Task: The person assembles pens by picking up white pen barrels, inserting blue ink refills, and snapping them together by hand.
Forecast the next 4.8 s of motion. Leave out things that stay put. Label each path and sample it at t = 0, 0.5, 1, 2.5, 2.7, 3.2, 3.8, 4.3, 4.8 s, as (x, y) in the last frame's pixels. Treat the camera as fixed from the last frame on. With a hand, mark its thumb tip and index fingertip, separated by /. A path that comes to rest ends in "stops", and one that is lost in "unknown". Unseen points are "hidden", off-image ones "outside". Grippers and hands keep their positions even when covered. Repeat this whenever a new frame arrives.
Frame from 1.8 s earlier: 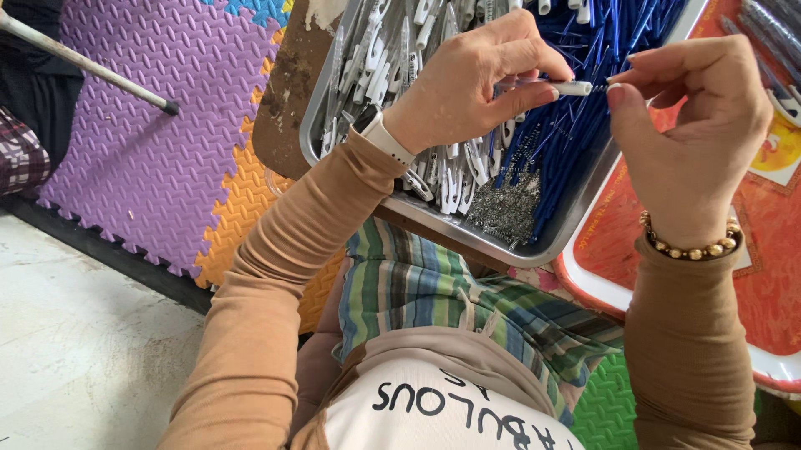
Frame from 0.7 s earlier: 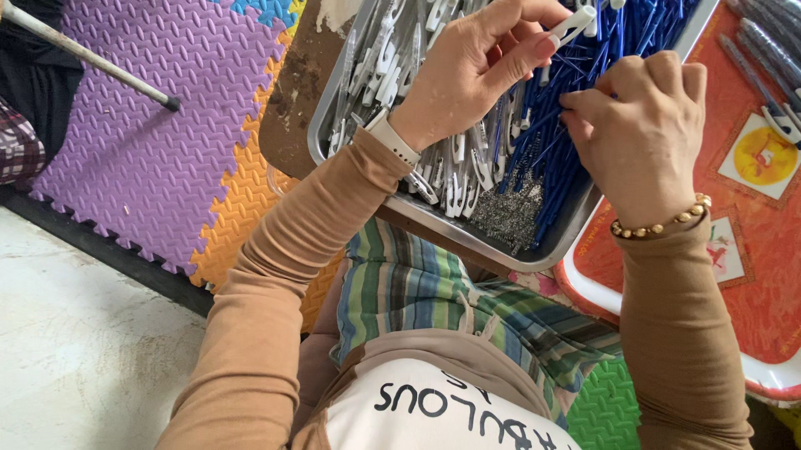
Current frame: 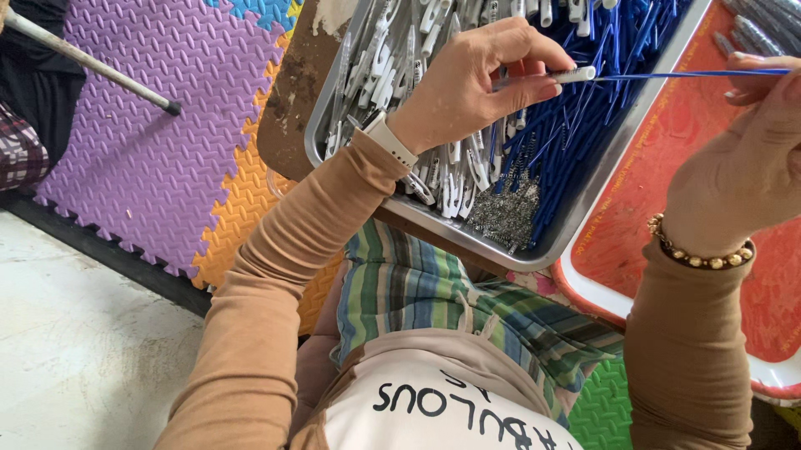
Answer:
clear pen barrel with white clip: (543, 80) (545, 86) (547, 68) (551, 44) (553, 44) (556, 94) (553, 102) stops
thin blue ink refill: (695, 74) (637, 77) hidden hidden hidden hidden hidden hidden hidden
blue plastic pen plunger: hidden hidden hidden hidden hidden (682, 65) (665, 68) (640, 72) (638, 74)
left hand: (557, 90)/(567, 70) (558, 96)/(569, 76) (547, 71)/(571, 53) (544, 61)/(569, 17) (543, 61)/(569, 15) (551, 97)/(584, 75) (548, 105)/(582, 85) stops
right hand: outside/(756, 85) (715, 66)/(709, 71) (609, 77)/(605, 66) (518, 122)/(529, 140) (524, 127)/(528, 132) (712, 55)/(728, 37) (686, 59)/(704, 45) (644, 61)/(660, 53) (651, 59)/(658, 53)

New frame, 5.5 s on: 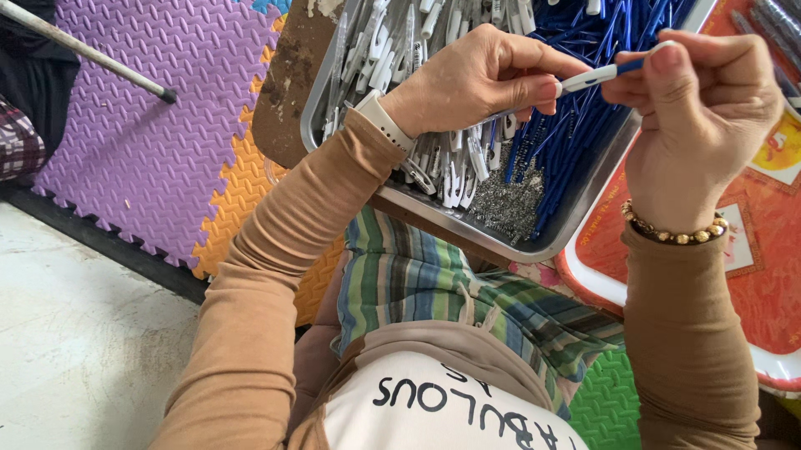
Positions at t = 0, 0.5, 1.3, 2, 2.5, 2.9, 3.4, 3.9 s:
clear pen barrel with white clip: (553, 93) (548, 95) (557, 93) (555, 87) (784, 81) hidden hidden hidden
left hand: (557, 92)/(587, 74) (556, 92)/(579, 86) (557, 87)/(588, 73) (559, 86)/(586, 68) (536, 28)/outside (544, 25)/(555, 23) (547, 24)/(556, 27) (563, 90)/(557, 88)
right hand: (664, 44)/(665, 48) (654, 47)/(651, 36) (627, 53)/(636, 31) (616, 59)/(635, 34) unknown

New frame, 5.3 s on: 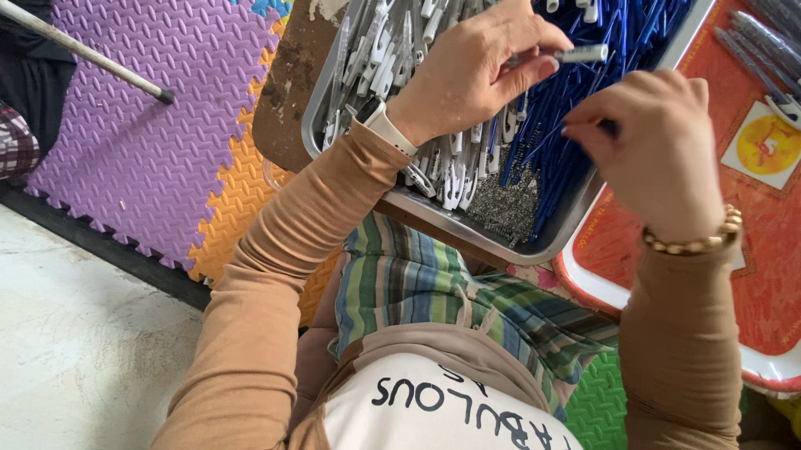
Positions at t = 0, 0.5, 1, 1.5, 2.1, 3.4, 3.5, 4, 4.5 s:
clear pen barrel with white clip: (553, 58) (558, 70) (567, 49) (566, 29) (560, 73) (567, 66) (565, 46) stops
left hand: (559, 62)/(565, 49) (558, 77)/(575, 65) (558, 59)/(578, 45) (553, 48)/(569, 32) (562, 83)/(579, 65) (558, 82)/(573, 71) (555, 67)/(569, 55) stops
right hand: (570, 122)/(578, 116) (634, 56)/(648, 57) (607, 72)/(613, 58) (527, 141)/(529, 152) outside/(757, 60) (638, 57)/(634, 50) (611, 72)/(610, 69) (562, 142)/(557, 140) (552, 137)/(559, 134)

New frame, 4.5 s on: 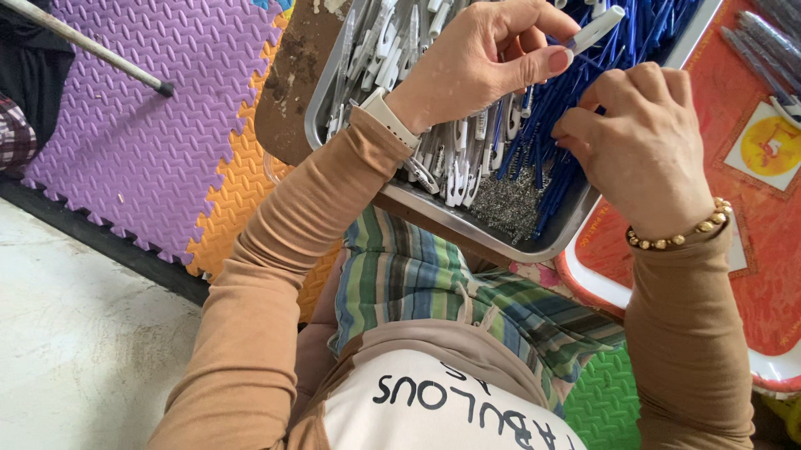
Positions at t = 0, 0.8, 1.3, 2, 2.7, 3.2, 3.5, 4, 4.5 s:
clear pen barrel with white clip: (574, 45) (577, 51) (572, 89) (567, 98) (561, 97) (561, 90) (564, 88) (559, 89) (569, 85)
blue plastic pen plunger: hidden (674, 66) (676, 63) (663, 71) (646, 78) (632, 74) (630, 75) (628, 75) (624, 68)
left hand: (567, 61)/(579, 51) (569, 66)/(578, 55) (569, 96)/(582, 92) (568, 104)/(581, 96) (563, 88)/(580, 98) stops
right hand: (558, 136)/(565, 133) (674, 61)/(722, 36) (699, 49)/(733, 44) (679, 51)/(713, 58) (675, 51)/(694, 77) (656, 49)/(676, 76) (653, 52)/(677, 73) (651, 57)/(683, 71) (629, 58)/(645, 81)

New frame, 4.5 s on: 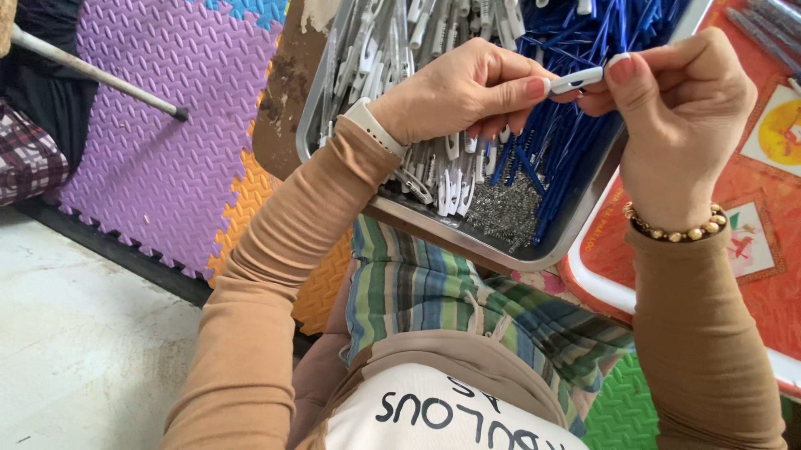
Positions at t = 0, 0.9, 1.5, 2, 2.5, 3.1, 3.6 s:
clear pen barrel with white clip: (548, 87) (524, 94) outside hidden hidden hidden hidden
blue plastic pen plunger: (615, 62) (603, 49) hidden hidden hidden hidden hidden
clear pen barrel with white clip: hidden hidden hidden hidden hidden (485, 128) (553, 16)
left hand: (545, 91)/(572, 101) (543, 86)/(570, 86) (543, 91)/(582, 71) (539, 53)/(574, 50) (534, 37)/(537, 47) (535, 44)/(534, 52) (538, 35)/(549, 26)
right hand: (618, 52)/(639, 74) (620, 44)/(620, 47) unknown

